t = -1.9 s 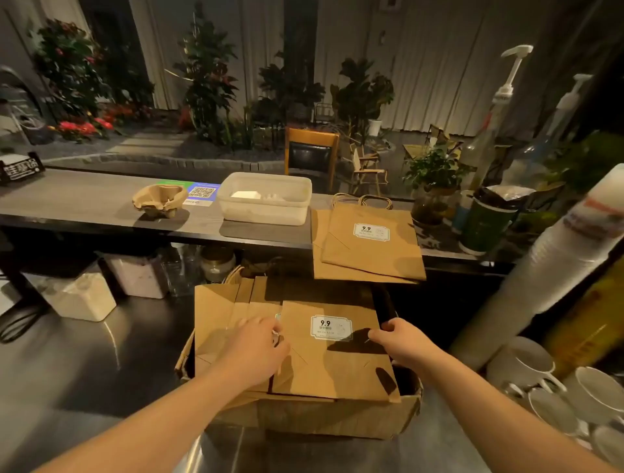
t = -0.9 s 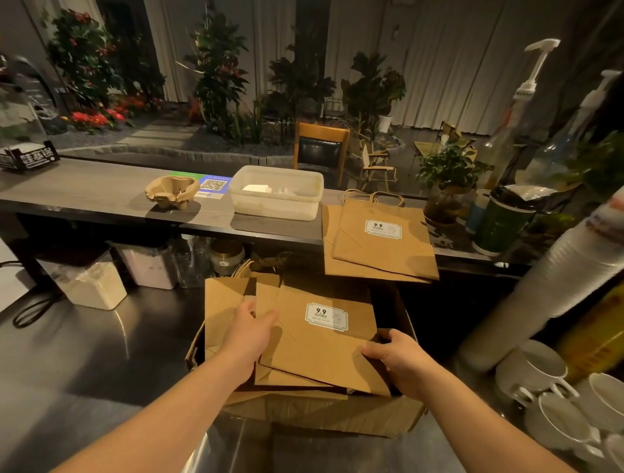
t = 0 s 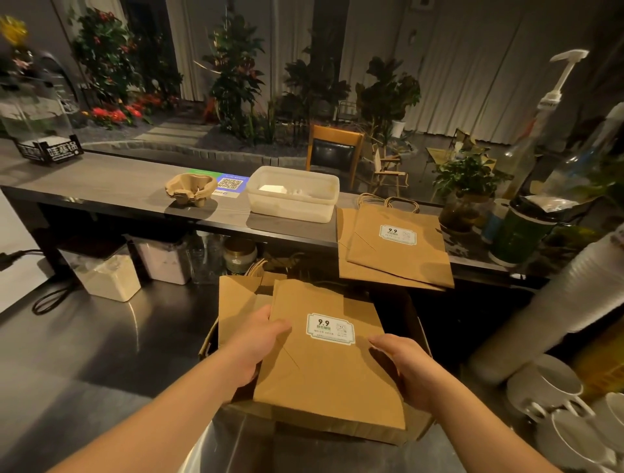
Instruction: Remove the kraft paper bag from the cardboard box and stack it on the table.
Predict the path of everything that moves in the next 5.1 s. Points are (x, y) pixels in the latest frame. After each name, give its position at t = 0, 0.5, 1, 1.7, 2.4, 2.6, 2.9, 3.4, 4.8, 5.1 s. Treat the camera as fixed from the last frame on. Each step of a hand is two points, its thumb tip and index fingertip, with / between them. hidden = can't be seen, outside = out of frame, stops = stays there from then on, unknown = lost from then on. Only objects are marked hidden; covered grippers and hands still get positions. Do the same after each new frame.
stack of kraft paper bags: (328, 353) (321, 342) (314, 349) (308, 353) (301, 363) (293, 359) (282, 353) (291, 312) (395, 246) (395, 246)
left hand: (289, 316)/(293, 313) (254, 303)/(254, 299) (246, 305)/(229, 295) (252, 313)/(254, 319) (251, 311)/(248, 312) (249, 311)/(243, 309) (235, 304)/(233, 304) (246, 266)/(242, 250) (375, 221)/(372, 226) (364, 223)/(364, 225)
right hand: (363, 338)/(361, 345) (353, 326)/(358, 319) (343, 337)/(363, 326) (341, 345)/(347, 339) (326, 341)/(336, 336) (322, 338)/(330, 329) (310, 327)/(319, 310) (332, 307)/(336, 286) (422, 243)/(432, 248) (427, 242)/(433, 235)

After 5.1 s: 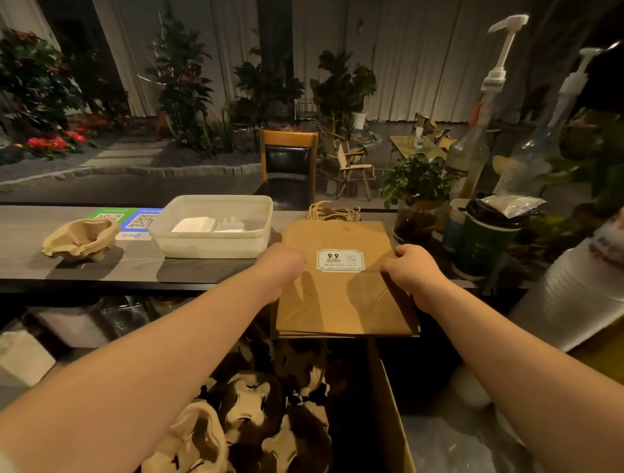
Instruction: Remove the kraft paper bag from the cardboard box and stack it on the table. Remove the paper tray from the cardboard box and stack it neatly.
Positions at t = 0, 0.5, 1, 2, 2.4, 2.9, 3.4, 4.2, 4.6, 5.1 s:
stack of kraft paper bags: (343, 276) (334, 281) (338, 274) (351, 254) stops
molded paper cup tray: (187, 444) (187, 444) (187, 444) (187, 444) (187, 444) (187, 444) (186, 469) (182, 471) (191, 452) (212, 431)
molded paper cup tray: (292, 444) (292, 444) (292, 444) (292, 444) (292, 444) (292, 444) (292, 444) (293, 447) (284, 425) (292, 399)
left hand: (301, 256)/(300, 260) (323, 304)/(288, 279) (303, 344)/(284, 284) (316, 303)/(305, 266) (320, 312)/(292, 268) (267, 344)/(260, 318) (206, 404)/(191, 367) (191, 431)/(200, 404) (199, 410)/(195, 406) (200, 400)/(207, 393)
right hand: (380, 265)/(388, 254) (367, 295)/(392, 260) (375, 339)/(387, 270) (387, 303)/(394, 261) (387, 301)/(407, 261) (343, 347)/(343, 330) (282, 419)/(303, 388) (280, 450)/(311, 416) (276, 418)/(289, 399) (298, 389)/(290, 380)

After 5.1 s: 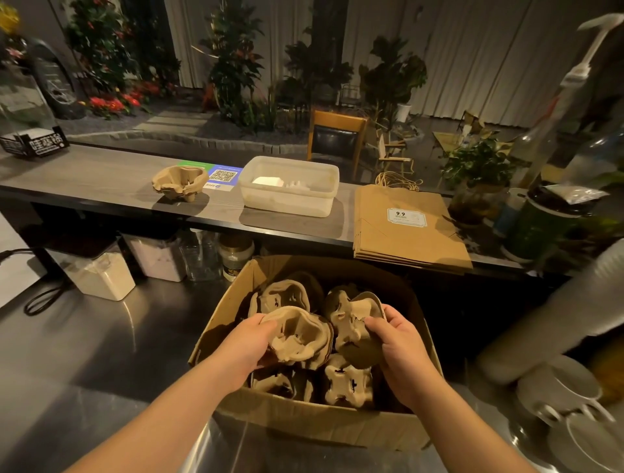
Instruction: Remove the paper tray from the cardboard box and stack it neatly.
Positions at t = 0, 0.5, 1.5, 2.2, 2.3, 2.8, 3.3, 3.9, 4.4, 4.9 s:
molded paper cup tray: (294, 335) (307, 331) (322, 342) (304, 331) (300, 331) (297, 328) (298, 328) (299, 329) (296, 330) (300, 339)
molded paper cup tray: (355, 327) (341, 339) (338, 335) hidden hidden hidden hidden hidden hidden hidden
molded paper cup tray: (341, 295) (341, 295) (341, 295) (341, 295) (341, 295) (345, 303) (337, 297) (333, 297) (335, 294) (327, 313)
left hand: (275, 319)/(277, 317) (303, 330)/(299, 309) (348, 367)/(325, 319) (299, 315)/(294, 309) (297, 316)/(295, 312) (290, 314)/(291, 313) (290, 314)/(293, 316) (292, 315)/(292, 317) (289, 313)/(289, 311) (295, 310)/(295, 316)
right hand: (363, 318)/(355, 311) (344, 311)/(337, 317) (357, 303)/(329, 324) (357, 315)/(353, 324) (363, 308)/(368, 313) (346, 304)/(367, 302) (347, 319)/(369, 301) (334, 307)/(355, 299) (346, 313)/(358, 300) (336, 338)/(329, 324)

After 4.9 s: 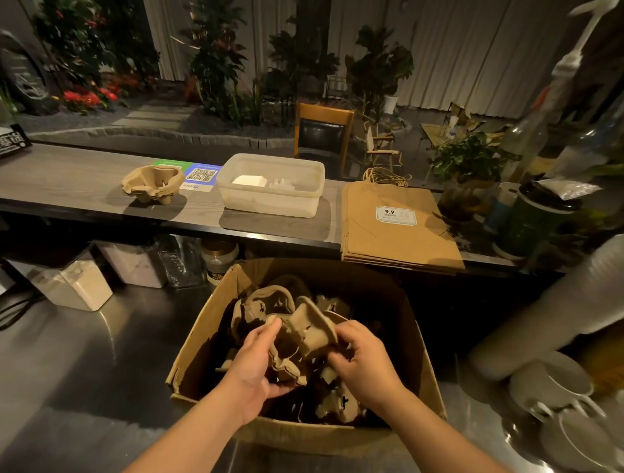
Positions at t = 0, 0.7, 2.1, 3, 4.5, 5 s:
molded paper cup tray: (312, 328) (310, 344) hidden hidden hidden hidden
molded paper cup tray: hidden (342, 322) (333, 336) (309, 329) hidden hidden
left hand: (280, 320)/(281, 324) (304, 332)/(292, 311) (294, 336)/(283, 325) (271, 319)/(299, 337) (275, 326)/(292, 338) (271, 326)/(288, 335)
right hand: (324, 348)/(316, 334) (304, 323)/(295, 330) (323, 336)/(349, 311) (326, 342)/(315, 328) (336, 307)/(356, 306) (337, 321)/(353, 310)

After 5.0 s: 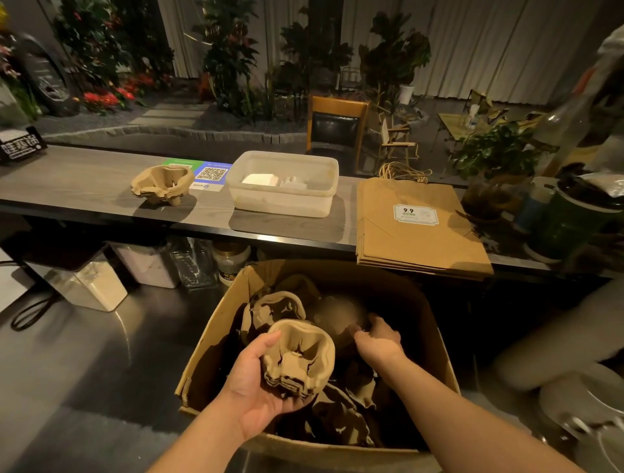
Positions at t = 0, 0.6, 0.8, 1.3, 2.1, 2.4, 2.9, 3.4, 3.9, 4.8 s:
molded paper cup tray: (297, 358) (288, 350) (289, 351) (292, 355) (301, 377) (305, 368) (302, 362) (302, 360) (295, 368) (309, 376)
molded paper cup tray: (338, 319) (339, 324) (336, 321) (346, 316) (328, 330) (340, 314) (348, 334) (349, 341) (328, 352) (326, 367)
left hand: (283, 335)/(301, 344) (271, 331)/(288, 333) (271, 331)/(287, 334) (276, 334)/(291, 338) (288, 326)/(318, 352) (295, 334)/(311, 346) (300, 334)/(295, 318) (299, 332)/(299, 315) (299, 330)/(307, 315) (321, 326)/(327, 328)
right hand: (353, 326)/(369, 314) (345, 337)/(366, 318) (340, 343)/(351, 317) (356, 336)/(359, 320) (344, 388)/(331, 369) (359, 371)/(333, 337) (372, 322)/(367, 308) (366, 323)/(361, 309) (345, 331)/(350, 309) (327, 330)/(318, 307)

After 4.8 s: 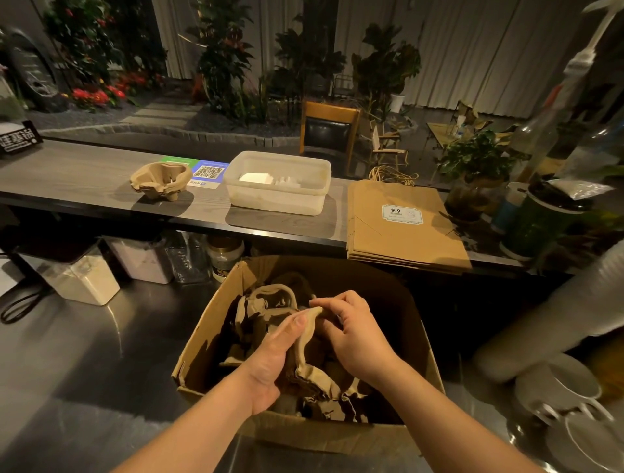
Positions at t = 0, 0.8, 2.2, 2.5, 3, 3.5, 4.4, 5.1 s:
molded paper cup tray: (300, 359) (286, 338) (287, 341) (287, 341) (286, 341) (292, 347) (289, 347) (289, 352)
molded paper cup tray: (328, 397) (328, 397) (324, 388) (324, 389) (326, 384) (342, 338) (324, 325) (317, 326)
left hand: (313, 311)/(318, 316) (272, 314)/(277, 308) (273, 316)/(281, 312) (274, 315)/(282, 314) (273, 315)/(282, 314) (292, 314)/(279, 301) (314, 318)/(286, 308) (297, 321)/(284, 316)
right hand: (318, 317)/(309, 297) (336, 356)/(344, 337) (331, 398)/(326, 389) (329, 397)/(327, 391) (335, 392)/(333, 389) (350, 353)/(350, 355) (313, 372)/(321, 343) (327, 369)/(318, 330)

